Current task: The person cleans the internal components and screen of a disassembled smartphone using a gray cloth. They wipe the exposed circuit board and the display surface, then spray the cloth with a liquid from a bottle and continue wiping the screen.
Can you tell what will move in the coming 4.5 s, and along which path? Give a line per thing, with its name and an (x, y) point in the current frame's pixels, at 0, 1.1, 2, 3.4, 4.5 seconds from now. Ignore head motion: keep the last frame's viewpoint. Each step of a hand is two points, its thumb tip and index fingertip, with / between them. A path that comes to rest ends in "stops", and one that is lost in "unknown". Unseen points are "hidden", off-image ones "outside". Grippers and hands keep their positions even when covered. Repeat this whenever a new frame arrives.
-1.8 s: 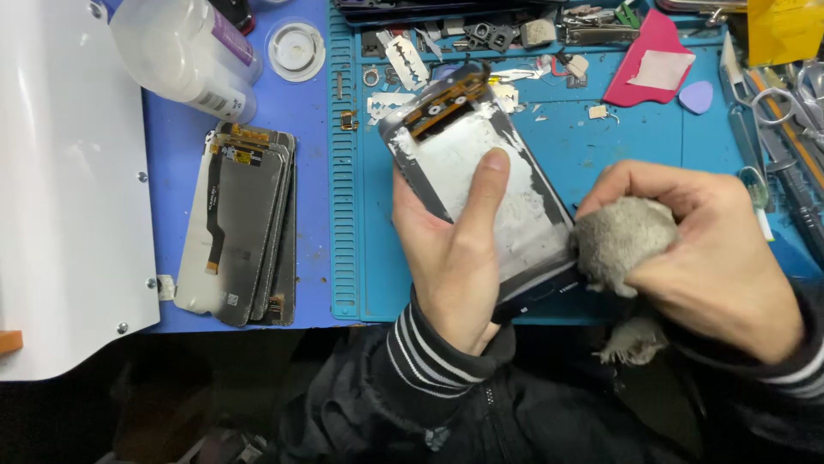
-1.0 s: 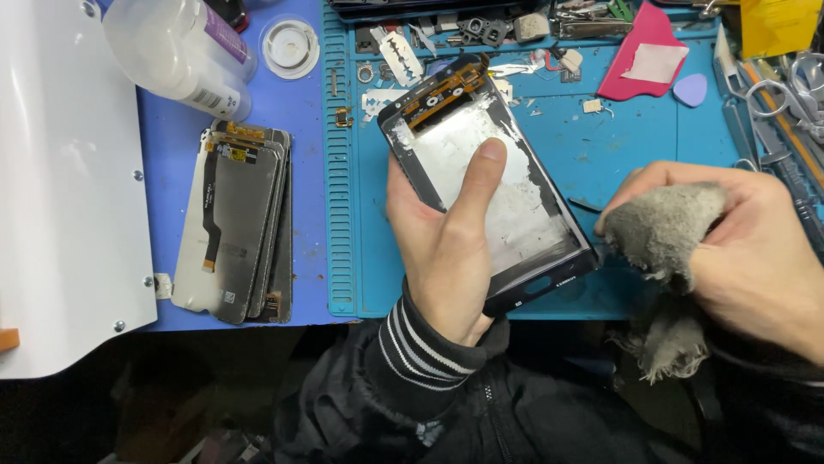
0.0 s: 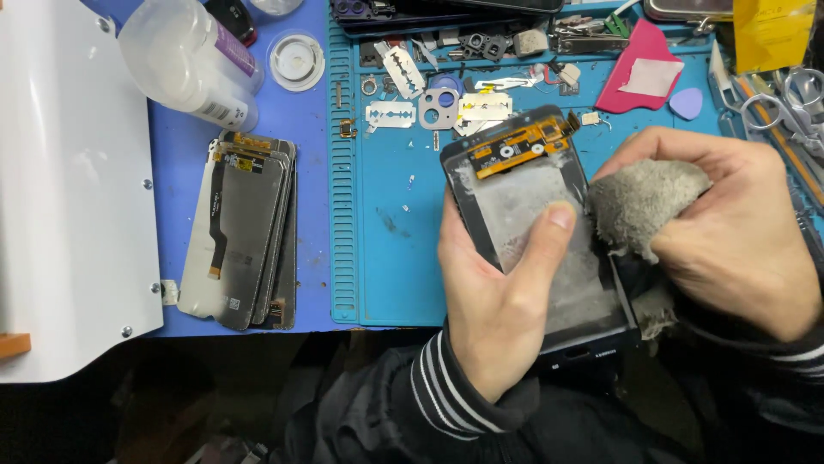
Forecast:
phone screen panel with orange flex circuit: (538, 238) (567, 269) (553, 256) (565, 264) (561, 266)
gray cleaning cloth: (644, 210) (681, 169) (651, 209) (652, 180) (648, 187)
left hand: (562, 204)/(520, 153) (605, 243)/(572, 187) (583, 227)/(551, 178) (597, 236)/(565, 180) (594, 234)/(558, 172)
right hand: (635, 209)/(604, 200) (663, 174)/(631, 149) (649, 221)/(614, 193) (666, 207)/(621, 158) (653, 209)/(619, 164)

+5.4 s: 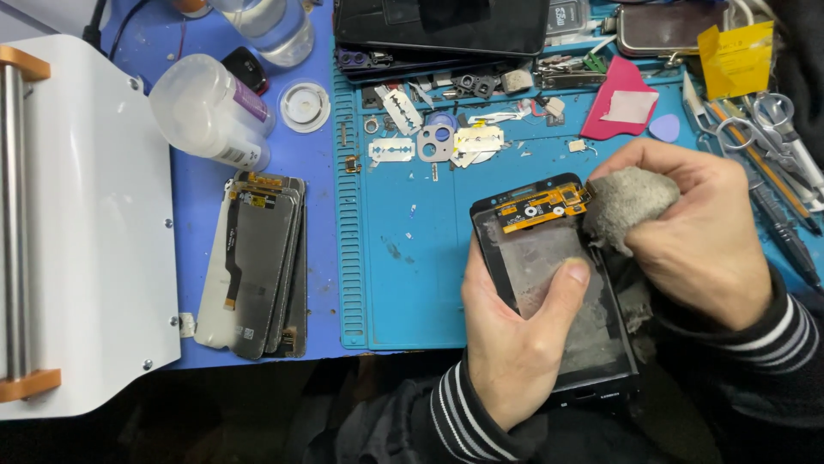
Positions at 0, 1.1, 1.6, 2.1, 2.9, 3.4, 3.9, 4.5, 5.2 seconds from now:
phone screen panel with orange flex circuit: (554, 286) (563, 295) (548, 294) (554, 297) (532, 290) (545, 305) (549, 308) (561, 315) (560, 313)
gray cleaning cloth: (628, 210) (635, 199) (629, 221) (680, 190) (641, 268) (641, 219) (644, 230) (659, 228) (647, 226)
left hand: (580, 260)/(546, 210) (592, 272)/(562, 224) (575, 267)/(544, 220) (575, 270)/(555, 228) (556, 263)/(531, 218) (574, 279)/(547, 229) (579, 281)/(552, 231) (593, 286)/(564, 232) (591, 288)/(561, 237)
right hand: (648, 237)/(598, 194) (653, 233)/(603, 185) (647, 247)/(600, 203) (642, 172)/(635, 173) (597, 268)/(601, 270) (645, 233)/(597, 206) (648, 255)/(603, 209) (632, 224)/(615, 208) (625, 221)/(610, 210)

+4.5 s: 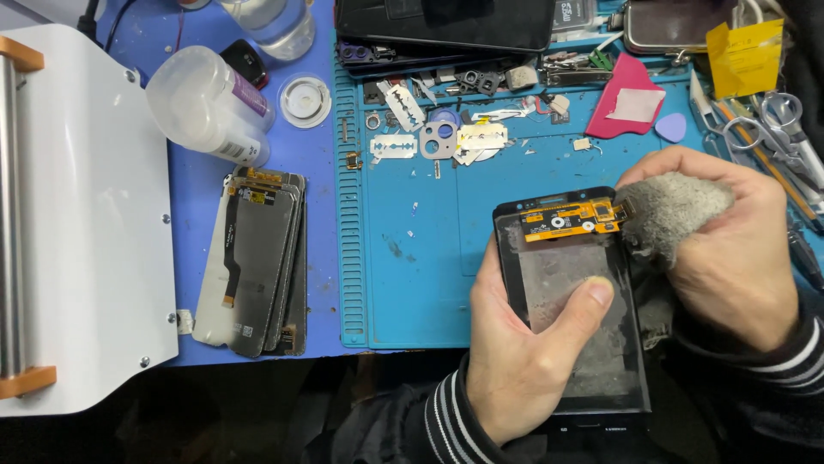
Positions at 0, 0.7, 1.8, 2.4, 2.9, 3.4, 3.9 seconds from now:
gray cleaning cloth: (669, 219) (657, 217) (653, 212) (649, 212) (743, 191) (683, 235) (685, 227)
right hand: (642, 214)/(624, 199) (635, 211)/(620, 200) (662, 236)/(614, 199) (661, 235)/(614, 195) (704, 178)/(687, 169) (635, 228)/(633, 236) (633, 227)/(638, 228)

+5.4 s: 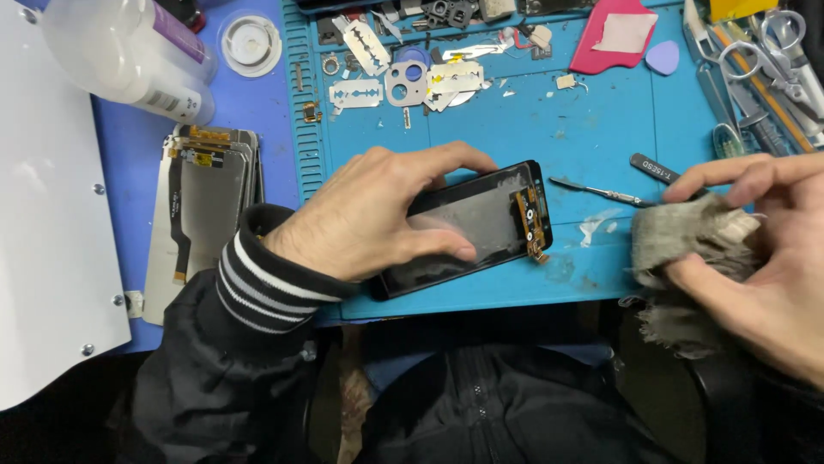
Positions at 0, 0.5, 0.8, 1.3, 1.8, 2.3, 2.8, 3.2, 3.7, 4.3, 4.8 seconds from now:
phone screen panel with orange flex circuit: (461, 229) (457, 233) (449, 228) (427, 217) (427, 217) (427, 217) (427, 217) (427, 217) (422, 210) stops
gray cleaning cloth: (693, 251) (659, 243) (739, 315) (618, 338) (599, 351) (573, 326) (641, 353) (623, 234) (623, 230) (612, 224) (604, 226)
left hand: (480, 263)/(492, 171) (505, 282)/(490, 179) (504, 267)/(473, 199) (592, 303)/(641, 312) (593, 314)/(569, 301) (554, 252)/(539, 272) (610, 290)/(623, 291) (535, 256)/(492, 143) (473, 182)/(492, 178) (481, 185)/(484, 188) (481, 186)/(482, 192)
right hand: (663, 247)/(743, 200) (638, 258)/(693, 271) (747, 298)/(703, 280) (642, 265)/(702, 246) (618, 346)/(606, 304) (644, 306)/(624, 303) (652, 410)/(631, 322) (600, 254)/(582, 232) (600, 243)/(596, 222) (593, 237)/(597, 266) (605, 246)/(582, 258)

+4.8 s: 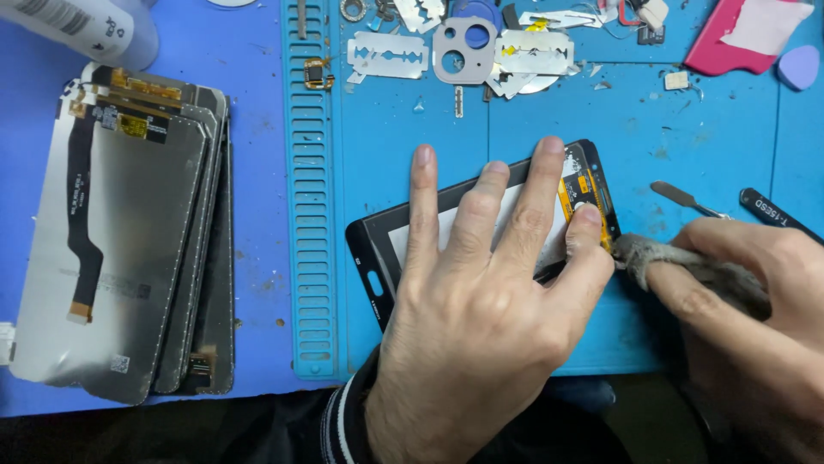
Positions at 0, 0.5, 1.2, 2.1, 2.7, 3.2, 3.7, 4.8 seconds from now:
gray cleaning cloth: (682, 267) (677, 262) (676, 246) (662, 206) (644, 222) (625, 199) (751, 232) (663, 247)
left hand: (581, 223)/(579, 231) (574, 222)/(578, 217) (572, 219)/(569, 223) (569, 225)/(574, 220) (575, 232)/(574, 226) (579, 229)/(577, 222) (585, 226)/(585, 230) (624, 261)/(595, 229)
right hand: (683, 291)/(648, 301) (672, 290)/(653, 295) (668, 253)/(637, 249) (677, 258)/(634, 219) (645, 272)/(611, 227) (631, 225)/(606, 196) (711, 233)/(727, 254) (672, 295)/(631, 228)

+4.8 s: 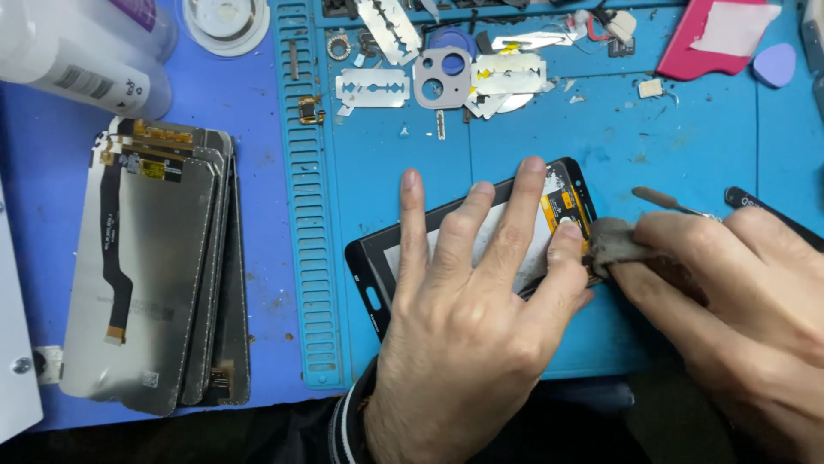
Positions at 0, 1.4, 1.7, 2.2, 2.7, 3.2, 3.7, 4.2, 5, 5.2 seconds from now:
gray cleaning cloth: (637, 251) (656, 241) (644, 246) (645, 247) (643, 237) (627, 196) (592, 154) (615, 194) (723, 208) (641, 218)
left hand: (600, 267)/(568, 237) (592, 245)/(556, 238) (586, 253)/(556, 241) (565, 233)/(557, 233) (571, 236)/(559, 224) (593, 243)/(558, 234) (598, 260)/(565, 232) (601, 272)/(568, 233) (609, 275)/(575, 228) (609, 271)/(578, 230)
right hand: (647, 298)/(608, 234) (697, 263)/(627, 244) (690, 275)/(616, 242) (666, 274)/(622, 251) (671, 256)/(615, 235) (651, 231)/(598, 188) (601, 167)/(564, 146) (669, 227)/(586, 185) (699, 230)/(683, 202) (689, 271)/(605, 214)

